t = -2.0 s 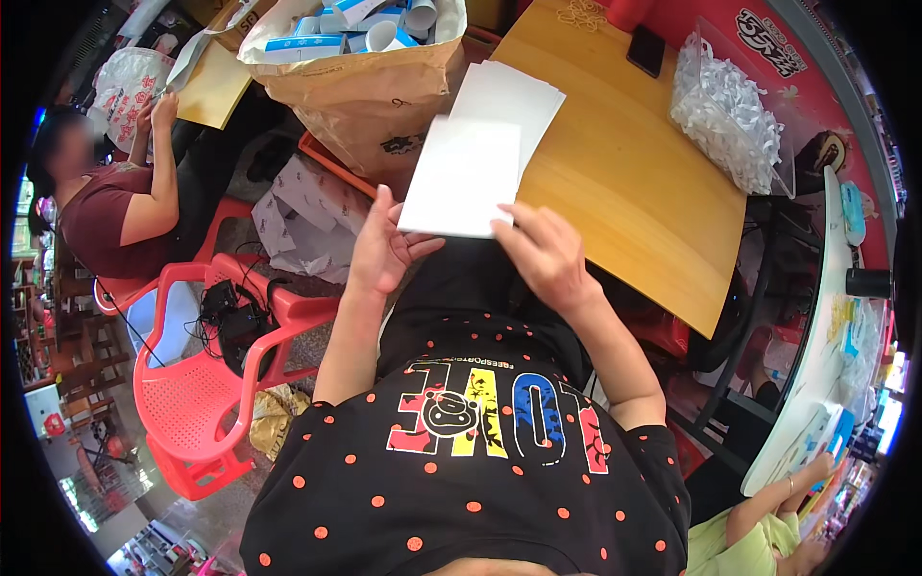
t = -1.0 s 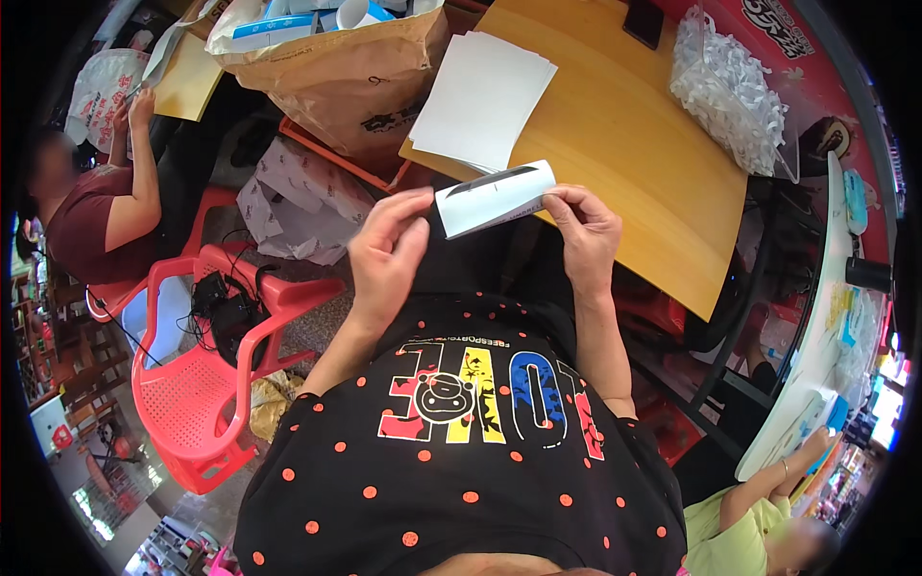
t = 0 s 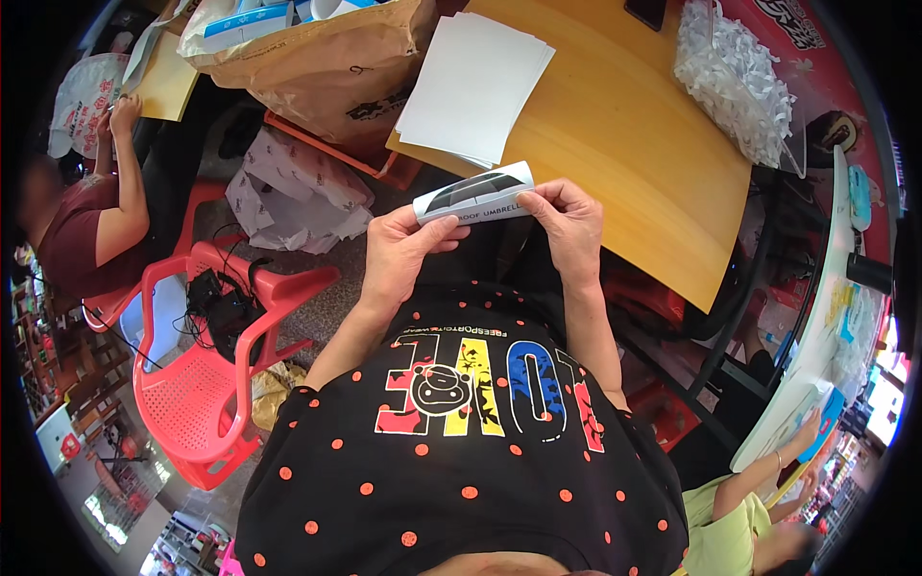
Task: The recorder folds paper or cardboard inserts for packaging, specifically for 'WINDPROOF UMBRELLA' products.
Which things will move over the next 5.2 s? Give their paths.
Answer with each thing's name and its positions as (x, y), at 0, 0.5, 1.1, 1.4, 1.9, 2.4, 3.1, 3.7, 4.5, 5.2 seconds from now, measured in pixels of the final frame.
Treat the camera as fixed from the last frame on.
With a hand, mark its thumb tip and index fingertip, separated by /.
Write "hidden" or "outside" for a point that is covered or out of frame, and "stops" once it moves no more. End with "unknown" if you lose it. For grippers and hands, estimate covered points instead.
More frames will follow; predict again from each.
printed umbrella paper sleeve: (474, 196) (480, 196) (471, 192) (469, 192) (474, 196) (479, 196) (464, 185) (469, 176) (473, 182) (473, 187)
left hand: (451, 219)/(457, 204) (448, 207)/(460, 198) (441, 199)/(458, 197) (442, 203)/(455, 199) (447, 202)/(460, 201) (450, 206)/(466, 204) (435, 202)/(451, 195) (449, 203)/(460, 187) (458, 210)/(461, 190) (461, 217)/(461, 197)
right hand: (523, 196)/(526, 196) (529, 189)/(530, 194) (526, 189)/(528, 195) (509, 198)/(505, 193) (508, 202)/(502, 197) (512, 199)/(509, 200) (523, 210)/(526, 195) (522, 207)/(525, 198) (530, 207)/(541, 196) (531, 201)/(528, 197)

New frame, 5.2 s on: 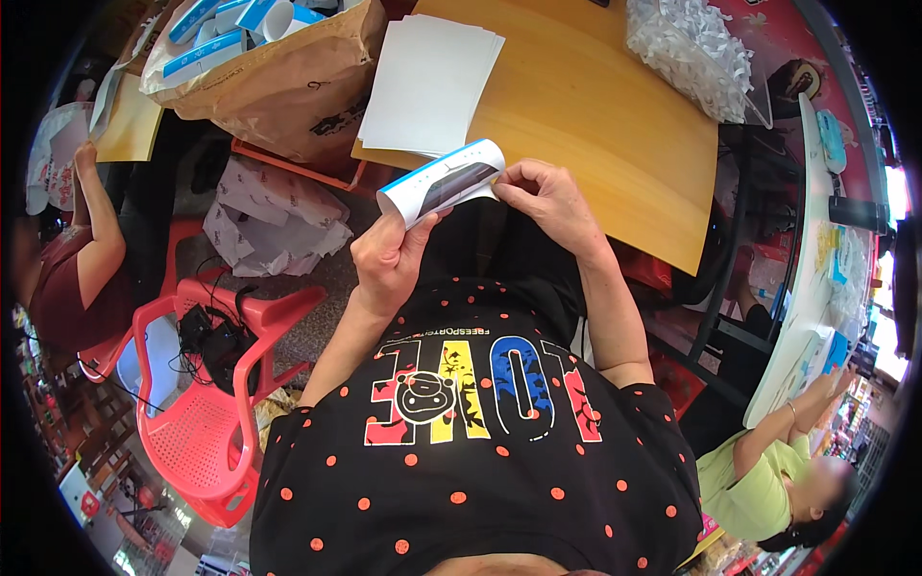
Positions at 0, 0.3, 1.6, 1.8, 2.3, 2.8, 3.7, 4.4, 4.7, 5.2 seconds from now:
printed umbrella paper sleeve: (441, 183) (440, 183) (455, 190) (463, 192) (465, 191) (448, 165) (441, 176) (462, 173) (458, 178) (451, 190)
white adhesive backing strip: (486, 193) (486, 190) (499, 204) (487, 258) outside hidden hidden hidden hidden hidden
left hand: (432, 213)/(430, 194) (431, 213)/(428, 192) (449, 225)/(439, 207) (444, 232)/(447, 213) (445, 222)/(446, 200) (400, 179)/(422, 172) (397, 178)/(420, 175) (462, 185)/(450, 170) (444, 184)/(446, 177) (402, 203)/(403, 216)
right hand: (501, 188)/(498, 185) (499, 183)/(501, 185) (513, 210)/(513, 216) (520, 282)/(523, 283) (726, 6)/(719, 5) (633, 62)/(631, 55) (501, 181)/(505, 166) (486, 181)/(495, 171) (495, 177)/(495, 178) (504, 181)/(508, 204)

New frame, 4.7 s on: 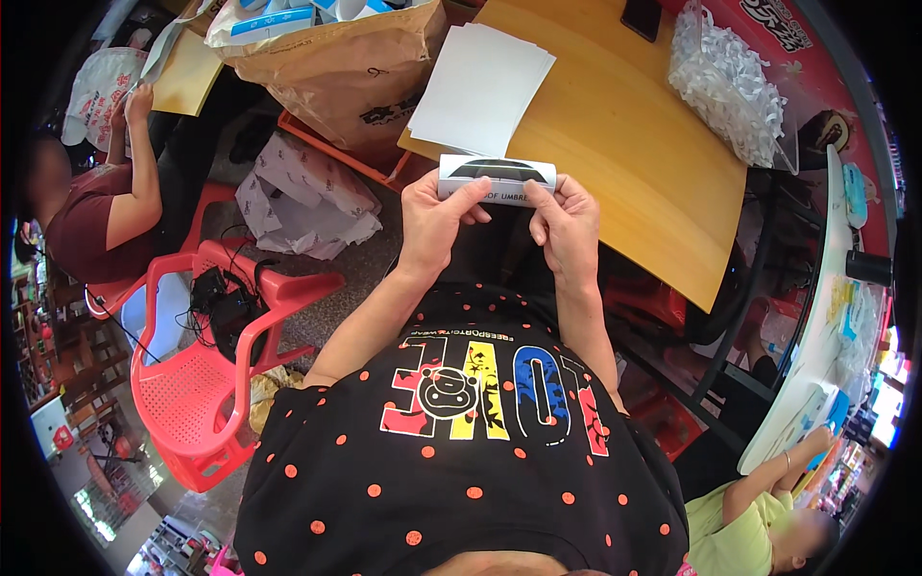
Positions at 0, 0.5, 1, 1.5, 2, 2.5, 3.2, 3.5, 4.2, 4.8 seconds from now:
printed umbrella paper sleeve: (497, 180) (488, 190) outside hidden hidden hidden hidden hidden hidden hidden
printed umbrella paper sleeve: (481, 89) (481, 89) (481, 89) (481, 89) (479, 88) (488, 83) (487, 212) (501, 204) (502, 187) (495, 187)
left hand: (483, 182)/(485, 177) (441, 194)/(439, 207) (228, 17)/(240, 24) (248, 30)/(234, 18) (421, 176)/(425, 165) (433, 189)/(450, 189) (445, 205)/(465, 172) (462, 226)/(491, 224) (463, 214)/(476, 209) (464, 201)/(475, 193)
right hand: (532, 184)/(531, 185) (539, 190)/(540, 213) (565, 179)/(547, 178) (542, 190)/(526, 187) (479, 154)/(490, 100) (502, 145)/(502, 141) (560, 240)/(554, 226) (555, 194)/(548, 195) (555, 185)/(559, 186) (543, 184)/(541, 176)

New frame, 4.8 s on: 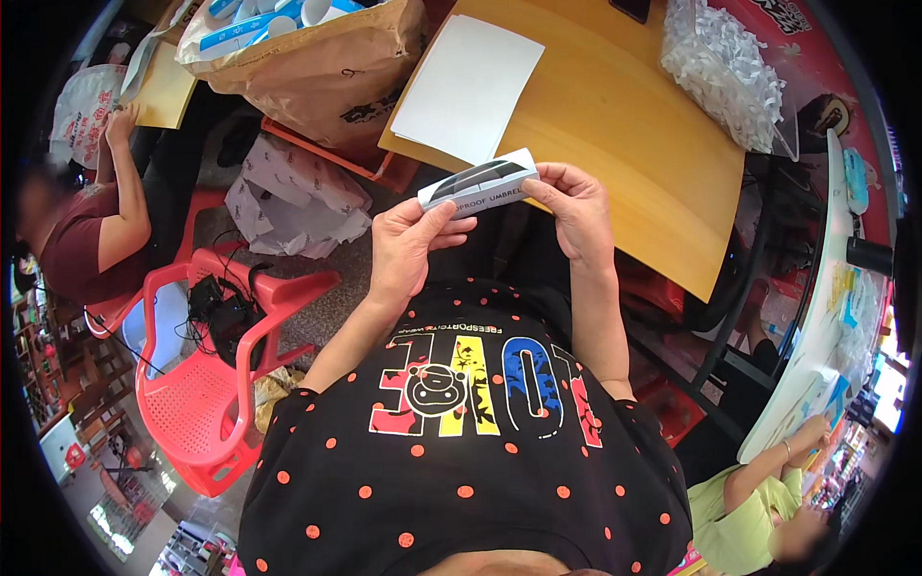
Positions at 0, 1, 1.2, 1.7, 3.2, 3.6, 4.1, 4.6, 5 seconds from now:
printed umbrella paper sleeve: (480, 184) (472, 194) (472, 195) (472, 195) (458, 178) (475, 155) (472, 155) (470, 157) (487, 171)
left hand: (447, 203)/(459, 193) (439, 197)/(458, 192) (441, 197)/(458, 193) (439, 195)/(460, 191) (449, 201)/(457, 184) (467, 184)/(474, 163) (464, 182)/(471, 163) (466, 189)/(466, 169) (473, 200)/(479, 179)
right hand: (529, 181)/(528, 172) (523, 194)/(521, 189) (519, 191)/(514, 191) (518, 188)/(514, 188) (524, 194)/(526, 191) (534, 181)/(537, 173) (527, 175)/(530, 167) (557, 158)/(552, 157) (540, 176)/(539, 179)

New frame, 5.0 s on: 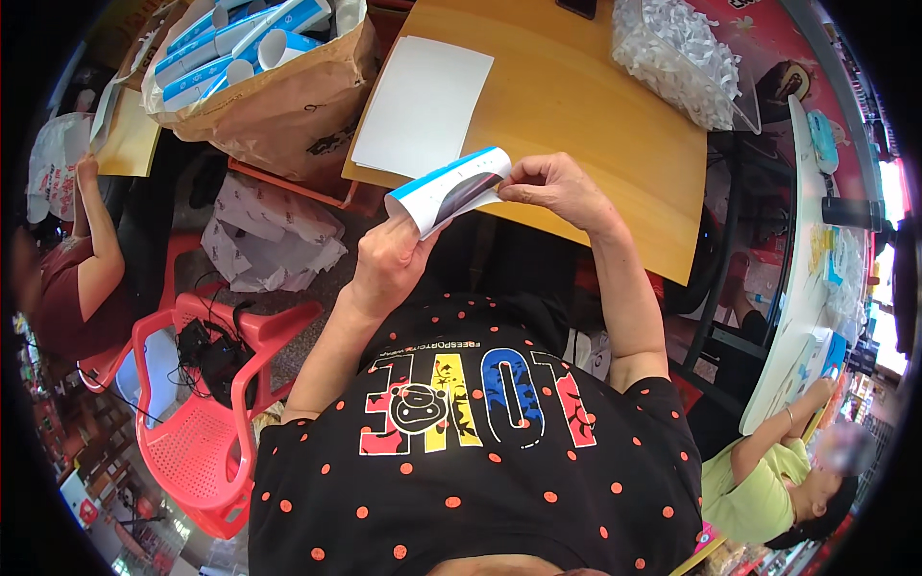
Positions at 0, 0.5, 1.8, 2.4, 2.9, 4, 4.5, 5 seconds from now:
printed umbrella paper sleeve: (449, 190) (438, 179) (458, 185) (460, 184) (450, 166) (453, 184) (444, 190) (383, 154)
white adhesive backing strip: hidden hidden (494, 221) (772, 70) hidden hidden hidden hidden
left hand: (439, 221)/(442, 200) (430, 215)/(433, 196) (439, 221)/(447, 200) (446, 212)/(454, 192) (419, 181)/(434, 169) (436, 195)/(441, 182) (435, 204)/(432, 196) (334, 186)/(337, 195)
right hand: (502, 187)/(502, 191) (518, 199)/(517, 208) (519, 236)/(520, 241) (779, 90)/(773, 88) (674, 119)/(675, 116) (480, 190)/(475, 172) (483, 198)/(474, 205) (544, 180)/(511, 187)

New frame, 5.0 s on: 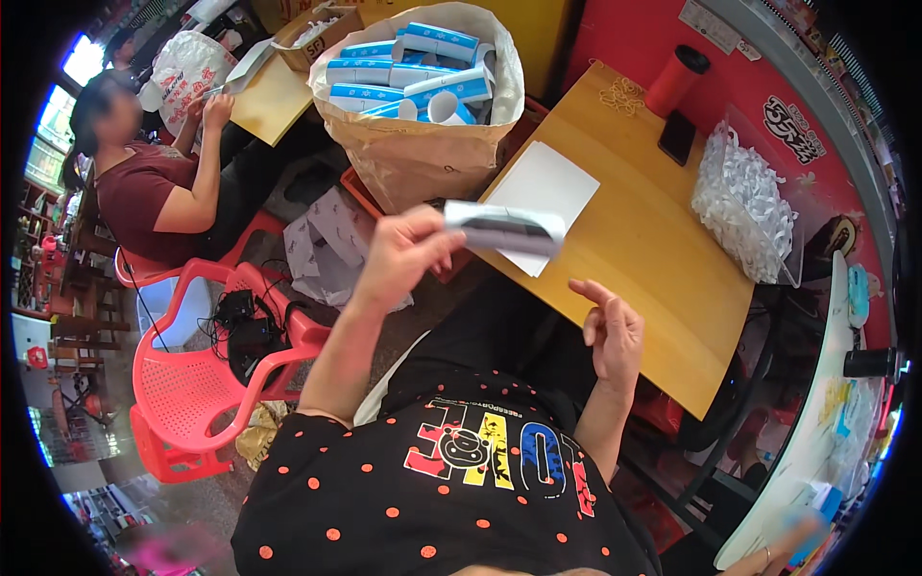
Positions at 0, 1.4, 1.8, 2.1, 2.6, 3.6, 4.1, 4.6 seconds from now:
large brown paper sack: (419, 108) (415, 109) (416, 104) (415, 89) (426, 102) (425, 114) (426, 117) (432, 126)
left hand: (459, 238)/(457, 246) (463, 74)/(453, 71) (317, 75)/(309, 79) (295, 51)/(296, 54) (316, 67)/(317, 67) (337, 104)/(340, 86) (365, 85)/(349, 88) (392, 248)/(401, 247)
right hand: (613, 293)/(586, 292) (532, 95)/(541, 110) (504, 60)/(521, 68) (537, 35)/(539, 37) (538, 64)/(540, 69) (557, 176)/(557, 178) (532, 261)/(549, 229) (535, 262)/(534, 253)

